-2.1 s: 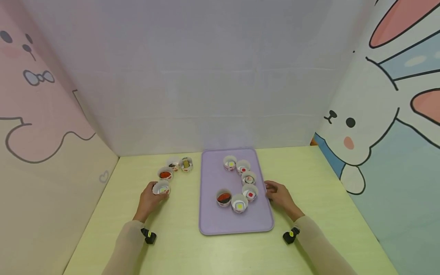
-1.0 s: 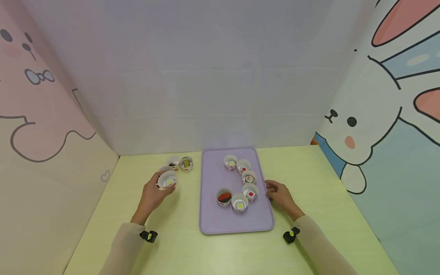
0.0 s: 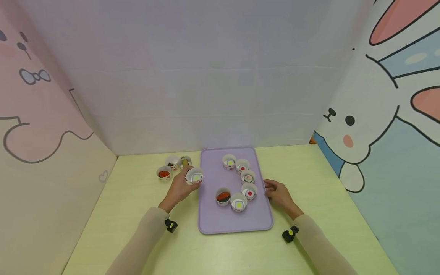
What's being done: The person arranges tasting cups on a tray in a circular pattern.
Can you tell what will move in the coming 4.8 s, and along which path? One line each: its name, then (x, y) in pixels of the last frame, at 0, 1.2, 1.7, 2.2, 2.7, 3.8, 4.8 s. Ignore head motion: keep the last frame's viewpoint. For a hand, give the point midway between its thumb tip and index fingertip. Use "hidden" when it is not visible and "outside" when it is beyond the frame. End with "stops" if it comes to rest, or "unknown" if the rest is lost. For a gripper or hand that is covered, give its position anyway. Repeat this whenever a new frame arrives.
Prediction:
paper cup with pale green square: (195, 177) (212, 183) (213, 185) stops
left hand: (196, 177) (213, 183) (214, 184) (213, 186) (212, 186) (201, 181) (170, 166)

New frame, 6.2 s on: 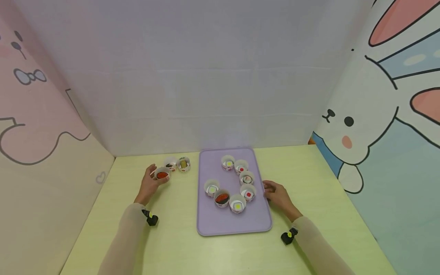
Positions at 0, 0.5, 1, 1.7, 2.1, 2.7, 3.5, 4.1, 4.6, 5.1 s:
paper cup with red-orange food: (162, 175) (163, 175) (163, 176) (159, 179) (160, 177) (169, 168) (190, 163) (201, 166) (207, 171) (210, 171)
left hand: (160, 170) (163, 173) (162, 175) (160, 178) (161, 176) (171, 168) (191, 163) (202, 166) (208, 170) (211, 170)

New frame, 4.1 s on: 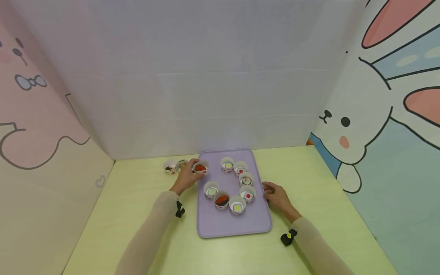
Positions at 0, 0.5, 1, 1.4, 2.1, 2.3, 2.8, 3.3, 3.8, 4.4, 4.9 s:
paper cup with red-orange food: (201, 168) (207, 173) (210, 173) (211, 174) (212, 176) (212, 177) (211, 179) stops
left hand: (202, 168) (207, 172) (210, 172) (211, 171) (214, 173) (213, 174) (212, 176) (210, 177) (203, 172) (187, 161) (173, 157)

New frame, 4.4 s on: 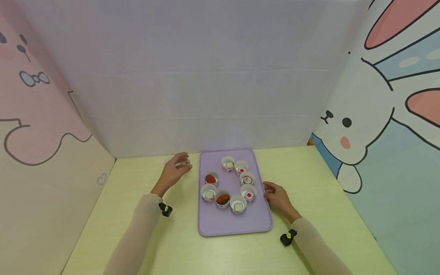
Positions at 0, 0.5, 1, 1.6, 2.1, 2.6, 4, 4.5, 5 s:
paper cup with dark food: (171, 165) (171, 165) (171, 165) (171, 164) (171, 165) (167, 166) (183, 152) (198, 155) (209, 158)
left hand: (188, 160) (175, 155) (170, 157) (171, 162) (170, 165) (166, 165) (183, 151) (200, 155) (210, 157)

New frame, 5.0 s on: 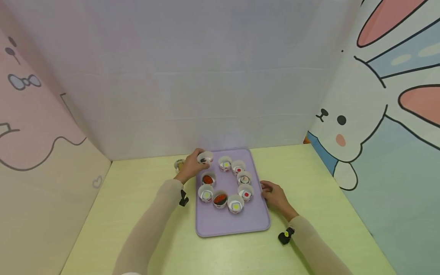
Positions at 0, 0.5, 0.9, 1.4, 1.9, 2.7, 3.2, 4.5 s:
paper cup with dark food: (206, 158) (209, 160) (211, 162) (214, 166) (215, 168) (212, 169) stops
left hand: (206, 158) (210, 160) (212, 162) (214, 166) (216, 166) (213, 166) (210, 165) (187, 152)

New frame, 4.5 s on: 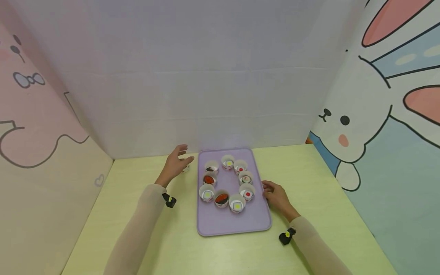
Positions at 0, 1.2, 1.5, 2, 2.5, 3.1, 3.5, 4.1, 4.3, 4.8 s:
paper cup with mustard-yellow food: (184, 166) (184, 166) (183, 165) (182, 165) (182, 165) (182, 165) (181, 164) (185, 159) (189, 158) (200, 153)
left hand: (189, 151) (177, 160) (179, 161) (182, 164) (182, 164) (183, 167) (182, 166) (187, 160) (190, 158) (201, 154)

